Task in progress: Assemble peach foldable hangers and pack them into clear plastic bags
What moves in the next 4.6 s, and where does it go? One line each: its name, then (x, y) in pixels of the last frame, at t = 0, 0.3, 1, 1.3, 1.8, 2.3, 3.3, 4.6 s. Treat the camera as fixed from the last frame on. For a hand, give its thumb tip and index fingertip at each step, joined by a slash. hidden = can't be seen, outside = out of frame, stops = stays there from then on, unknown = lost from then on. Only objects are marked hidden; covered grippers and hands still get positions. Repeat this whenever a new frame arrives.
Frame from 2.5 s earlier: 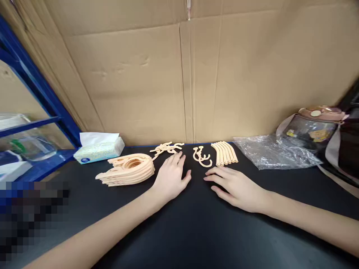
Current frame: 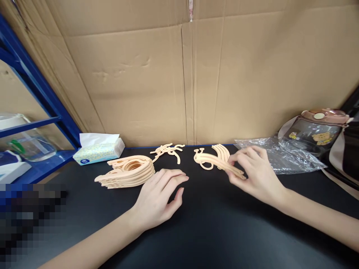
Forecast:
peach curved hanger bar: (219, 164) (209, 186) (203, 185) stops
peach curved hanger bar: (220, 160) (209, 182) (203, 180) stops
peach hanger hook: (204, 166) (204, 166) (204, 166) (204, 166) (204, 166) (204, 166) (208, 163) (181, 226)
left hand: (180, 186)/(189, 179) (191, 191)/(196, 177) (187, 188)/(191, 183) (186, 189)/(188, 187) (187, 189)/(187, 188) (187, 182)/(187, 177) (206, 166)/(204, 168) (170, 229)/(182, 243)
right hand: (230, 166)/(231, 166) (221, 187)/(221, 188) (218, 185)/(222, 190) (219, 185)/(221, 191) (218, 187)/(219, 190) (221, 185)/(219, 189) (224, 181)/(221, 185) (222, 180)/(219, 184)

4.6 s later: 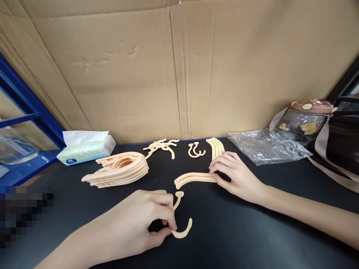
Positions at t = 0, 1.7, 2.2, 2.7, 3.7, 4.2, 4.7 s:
pair of peach notched hanger arms: (167, 148) (167, 148) (169, 148) (172, 147) (174, 152) (177, 152) (202, 174)
left hand: (163, 225)/(175, 238) (164, 148)/(165, 142) unknown
right hand: (215, 173)/(213, 177) (215, 174)/(215, 178) (213, 174)/(212, 177) (214, 174)/(213, 178) (215, 174)/(213, 178) (215, 173)/(214, 179) (219, 177)/(213, 158)

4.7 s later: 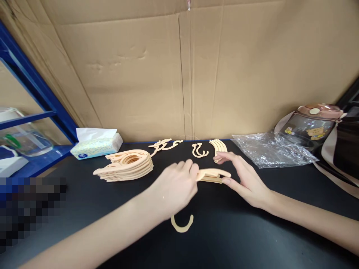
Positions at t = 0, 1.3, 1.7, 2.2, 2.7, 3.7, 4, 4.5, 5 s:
pair of peach notched hanger arms: (205, 173) (202, 188) (203, 189) (202, 187) (211, 202) stops
left hand: (189, 180)/(188, 181) (198, 191)/(208, 182) (196, 191)/(206, 189) (197, 187)/(197, 187) (200, 206)/(206, 208) (200, 208)/(205, 206) (202, 206)/(208, 209) (204, 212)/(209, 212) (201, 206)/(206, 211)
right hand: (221, 177)/(216, 158) (212, 184)/(206, 184) (210, 188)/(205, 188) (211, 187)/(204, 184) (220, 195)/(225, 206) (222, 198)/(221, 202) (224, 197)/(223, 199) (223, 197)/(218, 202) (222, 199)/(224, 204)

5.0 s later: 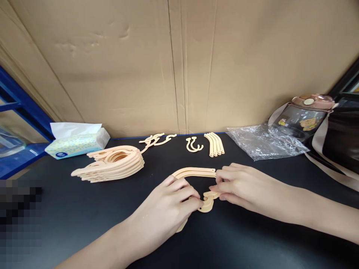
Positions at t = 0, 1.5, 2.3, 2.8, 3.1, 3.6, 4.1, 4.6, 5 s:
peach hanger hook: (182, 227) (182, 227) (182, 227) (165, 211) (166, 201) (186, 189) (198, 168) (200, 166) (203, 168)
left hand: (196, 205)/(202, 210) (168, 166)/(172, 167) (177, 209)/(163, 207) (166, 198)/(164, 202) (168, 191)/(165, 195) (199, 176)/(196, 183) (195, 179)/(189, 167) (191, 173)/(196, 160) (190, 174)/(197, 160)
right hand: (219, 195)/(220, 200) (215, 164)/(212, 168) (215, 165)/(211, 167) (214, 165)/(211, 168) (215, 164)/(211, 167) (211, 187)/(199, 178) (213, 185)/(209, 180) (212, 190)/(198, 175) (212, 200)/(198, 173)

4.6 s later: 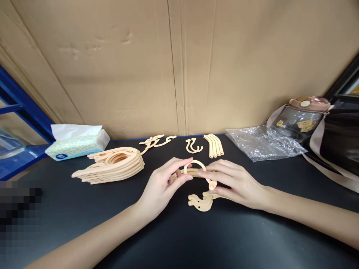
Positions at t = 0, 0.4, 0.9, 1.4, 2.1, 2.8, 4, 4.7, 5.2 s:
peach curved hanger bar: (194, 174) (194, 174) (194, 174) (194, 174) (194, 174) (194, 174) (192, 173) (165, 175) (174, 181)
peach hanger hook: (200, 167) (202, 168) (202, 169) (202, 168) (205, 158) (205, 157) (208, 157) (206, 159) (210, 153)
left hand: (190, 173)/(195, 161) (189, 174)/(197, 161) (188, 172)/(197, 160) (188, 172)/(196, 160) (185, 174)/(185, 175) (176, 180)/(170, 182) (175, 153)/(176, 155) (185, 178)/(188, 181) (180, 185)/(197, 173)
right hand: (211, 190)/(197, 176) (211, 199)/(197, 173) (212, 196)/(197, 173) (210, 198)/(199, 177) (209, 181)/(205, 166) (209, 178)/(205, 164) (211, 178)/(208, 163) (209, 184)/(205, 169) (212, 166)/(209, 162)

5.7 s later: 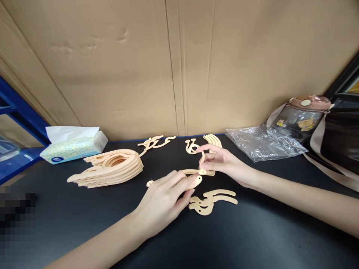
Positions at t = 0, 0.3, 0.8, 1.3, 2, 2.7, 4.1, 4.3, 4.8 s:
right hand: (202, 166)/(198, 155) (202, 169)/(200, 166) (204, 171)/(203, 170) (202, 175)/(201, 174) (202, 174)/(202, 174) (200, 172)/(203, 174) (210, 177)/(200, 176) (209, 177)/(200, 176) (206, 175)/(198, 176)

